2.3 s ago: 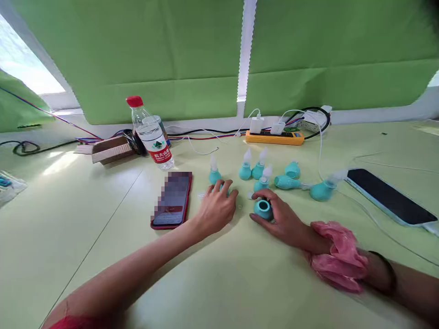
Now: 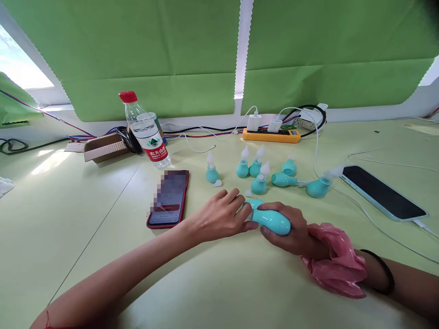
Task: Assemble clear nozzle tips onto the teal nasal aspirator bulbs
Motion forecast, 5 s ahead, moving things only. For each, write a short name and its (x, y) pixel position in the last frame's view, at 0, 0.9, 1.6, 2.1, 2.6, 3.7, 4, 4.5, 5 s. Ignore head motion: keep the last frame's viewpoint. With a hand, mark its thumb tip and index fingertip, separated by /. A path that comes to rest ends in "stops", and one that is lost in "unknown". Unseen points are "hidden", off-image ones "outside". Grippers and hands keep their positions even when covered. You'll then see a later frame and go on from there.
teal aspirator bulb: (272, 221) (272, 217) (266, 221) (267, 222) (269, 219) (266, 217) (270, 244) (291, 260) (280, 202)
left hand: (258, 228)/(245, 210) (250, 213)/(249, 206) (237, 208)/(237, 213) (241, 211)/(238, 214) (241, 211)/(245, 208) (234, 192)/(238, 188) (263, 237)/(245, 241) (244, 221)/(235, 249) (238, 219)/(242, 206)
right hand: (263, 224)/(262, 213) (258, 219)/(257, 213) (253, 222)/(255, 212) (254, 224)/(255, 214) (255, 220)/(256, 211) (257, 223)/(254, 211) (255, 246)/(259, 245) (275, 269)/(278, 261) (275, 208)/(276, 194)

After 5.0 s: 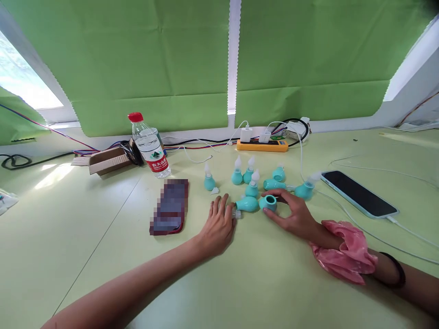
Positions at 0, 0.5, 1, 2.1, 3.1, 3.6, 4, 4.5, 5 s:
teal aspirator bulb: (247, 204) (247, 204) (247, 204) (257, 159) stops
teal aspirator bulb: (268, 204) (223, 189) (228, 192) (229, 164) stops
teal aspirator bulb: (209, 183) (209, 183) (209, 183) (209, 183) (256, 218) (256, 217) (257, 219) stops
clear nozzle tip: (207, 169) (207, 169) (207, 169) hidden (244, 201) (247, 197) (249, 198) stops
left hand: (234, 222)/(237, 210) (229, 217)/(232, 202) (224, 210)/(224, 201) (240, 154)/(239, 149) (231, 192)/(235, 186) (244, 199)/(243, 196) (247, 201)/(246, 198) (247, 200)/(252, 202) (244, 202)/(248, 206)
right hand: (265, 211)/(265, 198) (221, 185)/(223, 182) (231, 194)/(230, 185) (256, 151)/(257, 146) (247, 209)/(247, 212) (253, 202)/(251, 207) (255, 203)/(252, 208) (255, 202)/(251, 204) (253, 205)/(253, 209)

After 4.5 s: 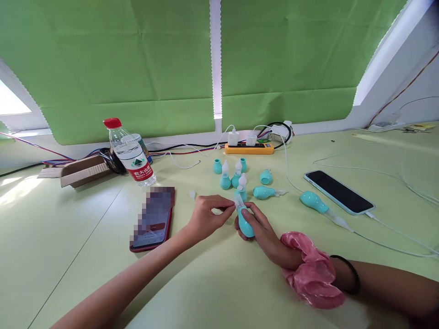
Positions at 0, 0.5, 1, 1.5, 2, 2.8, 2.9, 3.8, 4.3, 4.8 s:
teal aspirator bulb: (246, 224) (245, 226) (245, 226) (247, 225) (247, 224) (247, 231) (246, 227) (242, 245) (205, 169) (205, 181)
clear nozzle tip: (239, 203) (237, 205) (236, 205) (238, 203) (239, 202) (232, 209) (231, 208) hidden hidden hidden
left hand: (234, 207)/(239, 208) (231, 209)/(235, 212) (230, 213)/(231, 215) (237, 208)/(236, 208) (236, 207)/(236, 210) (214, 201)/(216, 205) (216, 201)/(218, 204) (210, 184)/(207, 189) unknown
right hand: (243, 208)/(239, 211) (240, 212)/(241, 215) (240, 212)/(239, 216) (242, 210)/(242, 214) (244, 211)/(242, 214) (236, 222)/(238, 220) (232, 224)/(237, 225) (233, 255)/(233, 252) (200, 178)/(198, 170) unknown

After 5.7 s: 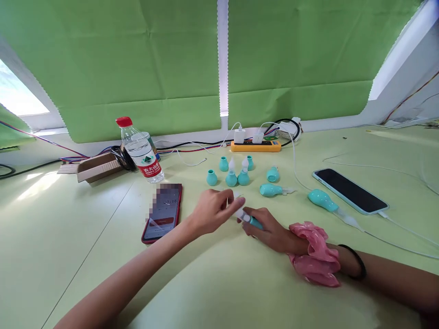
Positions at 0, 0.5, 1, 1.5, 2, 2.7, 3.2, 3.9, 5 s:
teal aspirator bulb: (254, 222) (251, 225) (254, 225) (253, 224) (253, 225) (252, 224) (254, 223) (251, 228) (257, 180)
left hand: (239, 199)/(232, 210) (228, 196)/(228, 190) (237, 208)/(241, 208) (242, 207)/(240, 210) (234, 209)/(236, 213) (232, 206)/(233, 211) (228, 194)/(228, 198) (242, 208)/(226, 224) (232, 208)/(236, 200)
right hand: (243, 224)/(246, 228) (242, 211)/(245, 210) (242, 211)/(250, 210) (241, 214)/(248, 212) (239, 214)/(248, 212) (238, 213)/(246, 212) (239, 211)/(245, 209) (239, 234)/(241, 237) (259, 180)/(259, 171)

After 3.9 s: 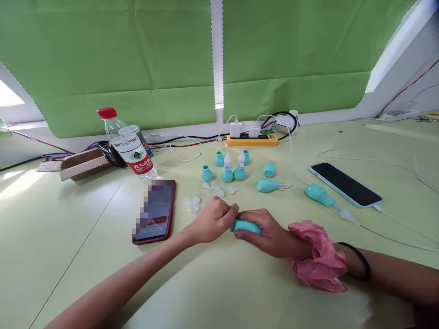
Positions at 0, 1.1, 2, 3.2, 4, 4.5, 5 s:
teal aspirator bulb: (247, 228) (253, 176) (245, 185) stops
teal aspirator bulb: (267, 186) hidden (261, 190) (257, 219) (254, 215) (254, 210) (249, 208)
clear nozzle tip: (285, 186) hidden (240, 194) (247, 196) (246, 195) (243, 197) (240, 191)
left hand: (238, 206)/(221, 223) (227, 205)/(232, 197) (237, 200)/(226, 217) (244, 203)/(245, 211) (240, 200)/(242, 202) (233, 205)/(235, 210) (235, 196)/(233, 193)
right hand: (235, 235)/(237, 236) (256, 176)/(255, 166) (247, 198)/(250, 191) (246, 216)/(263, 208) (244, 208)/(261, 206) (242, 209)/(255, 206) (239, 202)/(250, 198)

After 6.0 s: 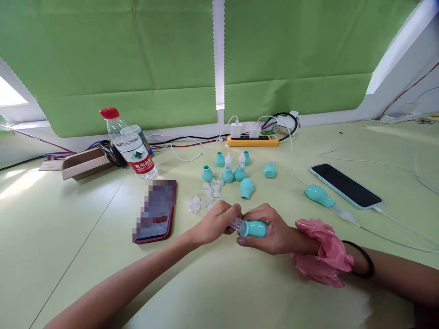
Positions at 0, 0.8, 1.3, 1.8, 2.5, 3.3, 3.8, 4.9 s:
teal aspirator bulb: (254, 229) (261, 177) (262, 178) stops
teal aspirator bulb: (240, 174) (240, 174) (239, 168) (257, 227) (251, 230) (252, 234) (253, 221) (252, 235)
clear nozzle tip: (242, 160) (242, 160) (247, 154) (238, 210) (241, 209) (244, 212) (241, 201) hidden
left hand: (241, 204)/(225, 225) (232, 207)/(231, 187) (259, 246)/(269, 229) (225, 199)/(223, 203) (228, 204)/(235, 195) (236, 211)/(239, 215) (233, 203)/(235, 208) (242, 215)/(224, 234)
right hand: (241, 245)/(250, 238) (254, 177)/(255, 166) (242, 163)/(244, 162) (245, 221)/(245, 225) (239, 222)/(245, 217) (241, 222)/(252, 222) (243, 207)/(246, 205) (237, 245)/(241, 237)

